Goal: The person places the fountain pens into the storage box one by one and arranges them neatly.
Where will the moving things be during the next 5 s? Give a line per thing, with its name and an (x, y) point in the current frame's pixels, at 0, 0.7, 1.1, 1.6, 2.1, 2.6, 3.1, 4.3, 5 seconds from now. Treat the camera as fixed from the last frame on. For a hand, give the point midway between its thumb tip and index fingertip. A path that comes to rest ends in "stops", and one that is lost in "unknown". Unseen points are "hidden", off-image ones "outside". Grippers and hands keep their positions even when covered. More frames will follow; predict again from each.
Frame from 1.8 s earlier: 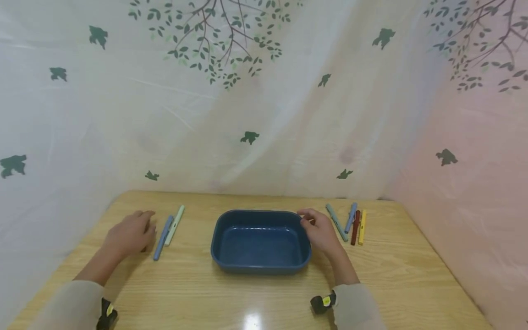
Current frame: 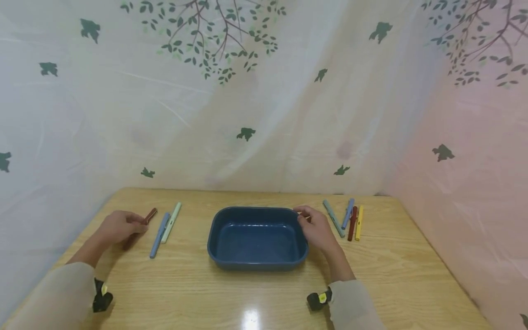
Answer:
dark red fountain pen: (140, 228) (145, 217) (161, 208) (192, 206) (220, 206) (250, 215) (275, 234) (285, 240) (282, 241)
left hand: (147, 225) (151, 210) (167, 202) (199, 201) (226, 202) (256, 213) (279, 231) (286, 244) (283, 242)

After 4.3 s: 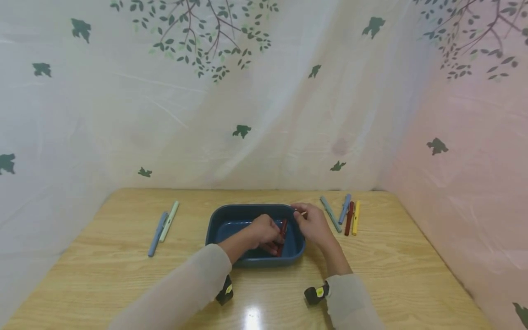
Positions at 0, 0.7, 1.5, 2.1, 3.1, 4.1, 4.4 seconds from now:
left hand: (284, 241) (281, 239) (282, 237) (262, 212) (176, 204) (162, 225) (163, 226)

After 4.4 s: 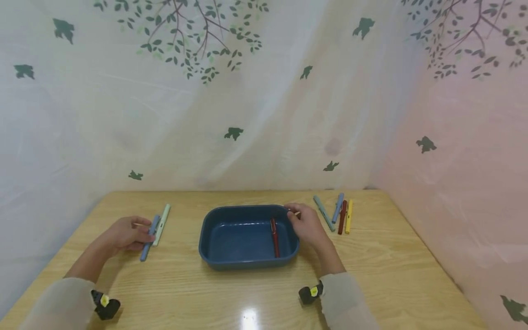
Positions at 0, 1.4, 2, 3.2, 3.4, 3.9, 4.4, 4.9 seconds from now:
blue fountain pen: (150, 237) (142, 223) (165, 211) (233, 222) (242, 227) (261, 233) (266, 238) (267, 238)
left hand: (153, 231) (145, 221) (168, 209) (235, 219) (244, 224) (263, 232) (269, 240) (267, 238)

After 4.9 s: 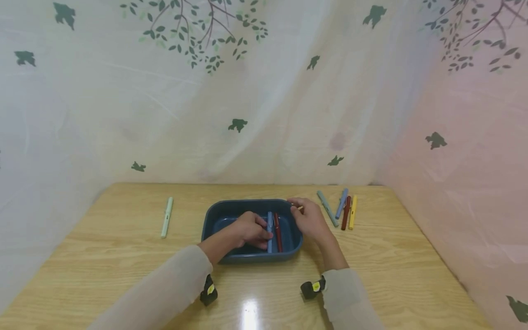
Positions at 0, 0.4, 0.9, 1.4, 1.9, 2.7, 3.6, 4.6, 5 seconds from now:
pale mint fountain pen: (167, 217) (167, 217) (167, 217) (167, 217) (167, 217) (166, 218) (167, 215) (189, 199) (210, 200)
left hand: (270, 232) (271, 235) (272, 235) (255, 216) (210, 198) (169, 209) (171, 215) (196, 195) (216, 197)

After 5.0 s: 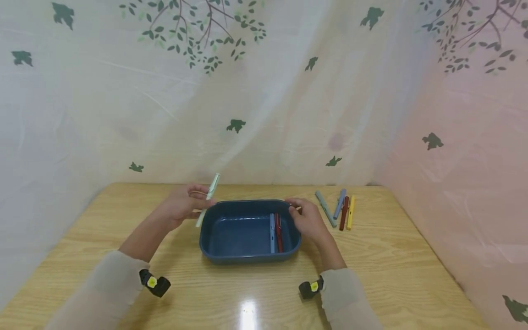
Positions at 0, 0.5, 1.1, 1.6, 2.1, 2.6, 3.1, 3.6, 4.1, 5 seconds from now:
pale mint fountain pen: (208, 200) (233, 210) (258, 222) (258, 227) (257, 232) (264, 234) stops
left hand: (214, 198) (240, 208) (264, 219) (264, 223) (262, 230) (264, 232) (266, 235) (266, 233) (254, 219) (221, 197)

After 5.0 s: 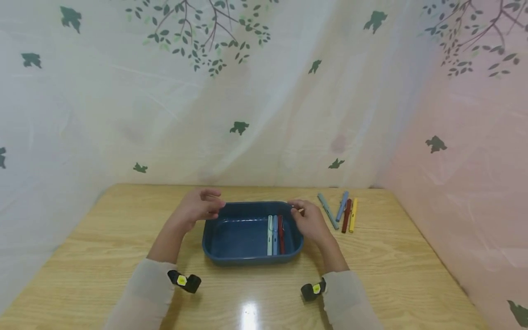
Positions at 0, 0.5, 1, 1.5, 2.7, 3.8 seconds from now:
yellow fountain pen: (353, 215) (353, 215) (353, 215) (353, 215) (350, 215) (343, 203)
left hand: (224, 199) (214, 203) (212, 206) (213, 207) stops
right hand: (290, 206) (291, 203) (310, 201) (346, 195) (354, 211) (347, 196)

